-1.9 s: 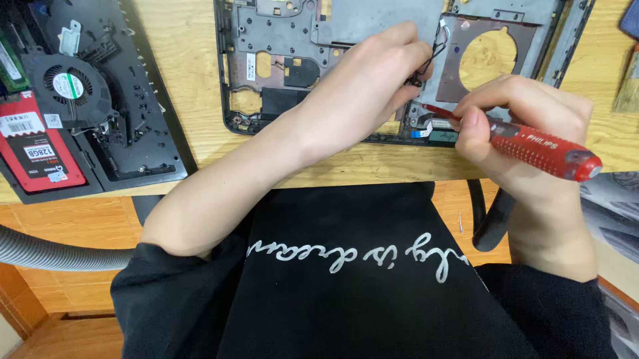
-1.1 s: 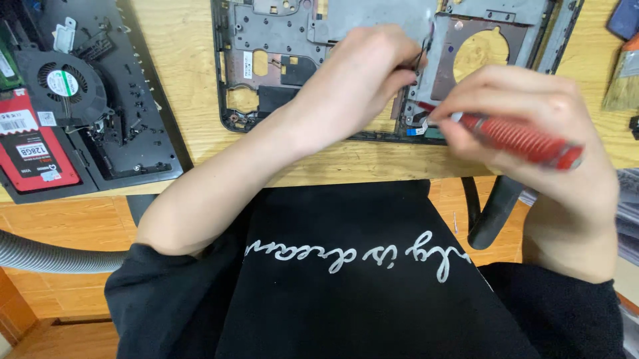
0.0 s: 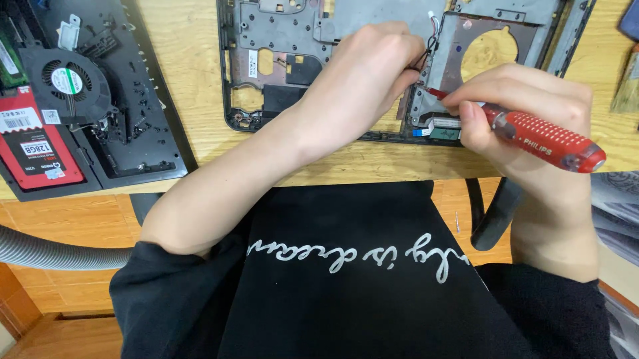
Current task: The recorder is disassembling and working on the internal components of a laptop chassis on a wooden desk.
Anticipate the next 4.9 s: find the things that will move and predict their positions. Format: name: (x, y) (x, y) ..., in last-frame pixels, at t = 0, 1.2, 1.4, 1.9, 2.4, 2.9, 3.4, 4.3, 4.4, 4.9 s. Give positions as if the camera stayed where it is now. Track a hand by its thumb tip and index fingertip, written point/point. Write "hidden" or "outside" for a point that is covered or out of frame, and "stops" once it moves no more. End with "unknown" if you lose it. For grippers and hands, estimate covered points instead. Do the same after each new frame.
red Philips screwdriver: (529, 133) (541, 91) (540, 96) (510, 107) (565, 104) (562, 103) (558, 104) (548, 88) (554, 67) (548, 92)
thin red screwdriver shaft: (437, 94) (438, 86) (438, 84) (427, 87) (466, 89) (464, 90) (459, 85) (449, 75) (454, 68) (452, 77)
thin black cable with white connector: (430, 48) (429, 53) (427, 54) (428, 51) (434, 42) (417, 44) (436, 36) stops
left hand: (414, 78)/(413, 66) (406, 69)/(410, 64) (409, 70)/(410, 63) (411, 70)/(412, 64) (415, 69)/(417, 56) (405, 61)/(406, 47) (415, 58)/(418, 42) (420, 59)/(420, 41) (416, 61)/(418, 43) (421, 60)/(418, 47)
right hand: (459, 103)/(455, 99) (458, 79)/(479, 77) (458, 82)/(479, 81) (436, 85)/(457, 79) (494, 77)/(505, 84) (489, 77)/(501, 83) (487, 75)/(498, 80) (474, 63)/(485, 70) (481, 52)/(494, 57) (479, 64)/(491, 72)

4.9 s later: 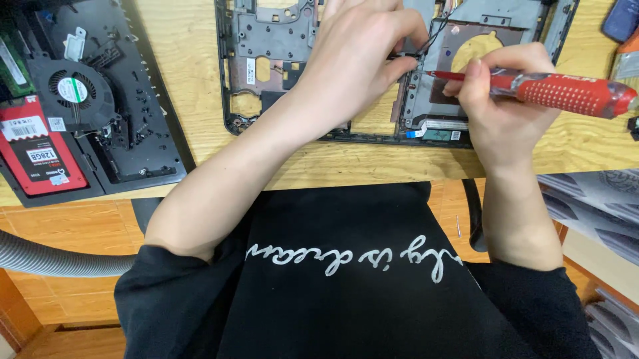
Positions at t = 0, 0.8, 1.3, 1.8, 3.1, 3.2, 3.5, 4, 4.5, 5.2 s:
red Philips screwdriver: (539, 90) (547, 53) (540, 74) (538, 82) (536, 87) (534, 94) (511, 92) (449, 64) (532, 88) (519, 101)
thin red screwdriver shaft: (447, 76) (452, 66) (446, 72) (445, 75) (446, 77) (445, 78) (428, 76) stops
thin black cable with white connector: (434, 36) (435, 35) (432, 37) (433, 38) (433, 39) (433, 38) (432, 38) (429, 38) (427, 38) (393, 43)
left hand: (417, 60)/(414, 47) (418, 61)/(412, 43) (415, 61)/(411, 47) (409, 63)/(412, 46) (409, 65)/(411, 46) (414, 64)/(411, 46) (412, 63)/(409, 46) (410, 63)/(411, 48) (406, 44)/(415, 38) (392, 68)/(394, 57)
right hand: (473, 64)/(484, 71) (481, 44)/(489, 50) (477, 55)/(484, 62) (474, 61)/(483, 68) (474, 64)/(482, 72) (468, 68)/(480, 73) (440, 81)/(461, 72) (405, 81)/(418, 64) (441, 71)/(469, 74) (446, 75)/(463, 78)

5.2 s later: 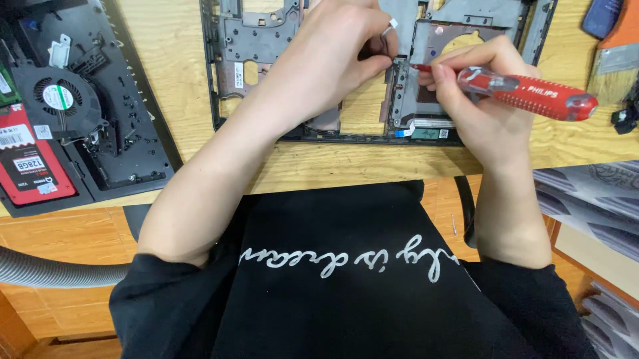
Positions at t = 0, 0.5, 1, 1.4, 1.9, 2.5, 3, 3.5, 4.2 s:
red Philips screwdriver: (511, 91) (510, 94) (497, 110) (535, 105) (541, 101) (589, 98) (544, 94) (540, 81) (540, 81)
thin red screwdriver shaft: (422, 68) (422, 71) (420, 75) (447, 72) (452, 68) (533, 33) (600, 19) (564, 10) (564, 10)
thin black cable with white connector: (385, 38) (398, 38) (392, 40) (394, 37) (402, 29) (412, 19) stops
left hand: (386, 63)/(387, 52) (404, 44)/(393, 32) (388, 53)/(400, 17) (392, 50)/(404, 17) (391, 44)/(403, 25) outside outside outside outside
right hand: (439, 68)/(455, 71) (437, 70)/(454, 75) (424, 75)/(445, 79) (462, 76)/(476, 75) (468, 73)/(481, 73) (537, 53)/(552, 50) (575, 67)/(570, 49) (459, 333)/(450, 335) outside

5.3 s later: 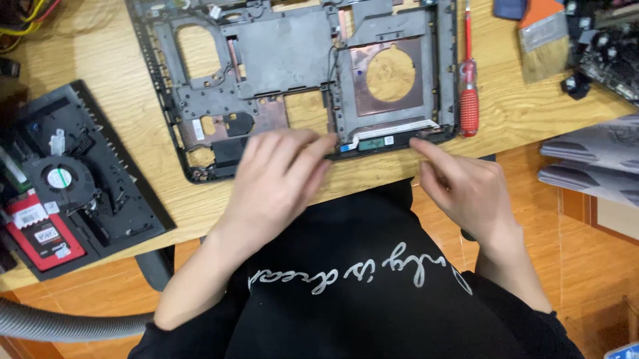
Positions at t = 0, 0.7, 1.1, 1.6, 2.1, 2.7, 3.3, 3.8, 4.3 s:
left hand: (327, 166)/(329, 137) (279, 201)/(280, 174) (273, 202)/(269, 179) (263, 194)/(252, 179) (114, 176)/(110, 162) (118, 159)/(110, 160) (252, 248)/(245, 238) (309, 249)/(315, 239) (306, 226)/(318, 218)
right hand: (425, 164)/(416, 140) (425, 164)/(419, 145) (427, 169)/(413, 159) (424, 158)/(412, 155) (427, 154)/(415, 148) (412, 158)/(404, 153) (352, 208)/(348, 203) (325, 243)/(320, 230) (316, 222)/(310, 219)

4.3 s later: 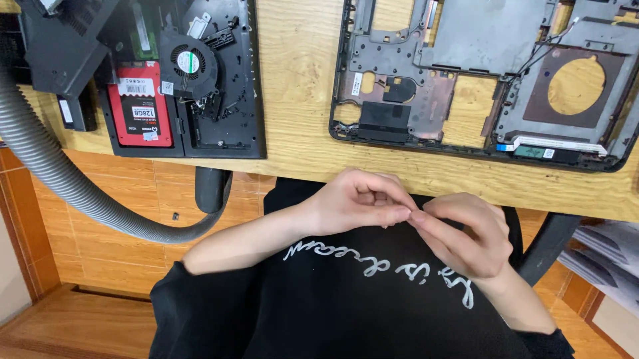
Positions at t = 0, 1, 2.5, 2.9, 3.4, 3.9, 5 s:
red Philips screwdriver: (638, 155) (638, 155) (488, 183) (410, 228) (510, 205) (488, 216) (516, 213)
thin red screwdriver shaft: outside outside (454, 145) (357, 83) (450, 184) (449, 201) (460, 191)
left hand: (401, 215)/(414, 212) (401, 202)/(407, 207) (434, 162)/(446, 156) (375, 124)/(389, 123) (397, 199)/(424, 178) (405, 215)/(419, 201) (419, 199)/(434, 185)
right hand: (409, 215)/(417, 210) (416, 220)/(420, 208) (481, 195)/(484, 171) (403, 225)/(388, 221) (471, 198)/(482, 172) (460, 208)/(464, 182) (469, 209)/(478, 184)

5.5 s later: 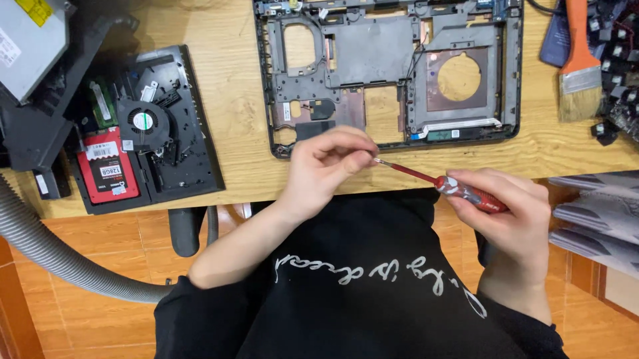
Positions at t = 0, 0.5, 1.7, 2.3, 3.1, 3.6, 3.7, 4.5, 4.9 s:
red Philips screwdriver: (459, 189) (453, 195) (479, 154) (435, 123) (417, 129) (411, 132) stops
thin red screwdriver shaft: (407, 172) (402, 175) (403, 178) (378, 144) (369, 145) (366, 144) stops
left hand: (365, 157)/(370, 150) (365, 164)/(373, 158) (376, 192)/(392, 175) (321, 152)/(367, 148) (330, 155)/(362, 144) (330, 152)/(361, 145) (328, 154)/(361, 146) (329, 153)/(357, 148) (328, 154)/(356, 147)
right hand: (447, 198)/(455, 172) (439, 199)/(450, 179) (511, 161)/(508, 140) (439, 129)/(452, 97) (414, 138)/(426, 112) (407, 143)/(419, 115) stops

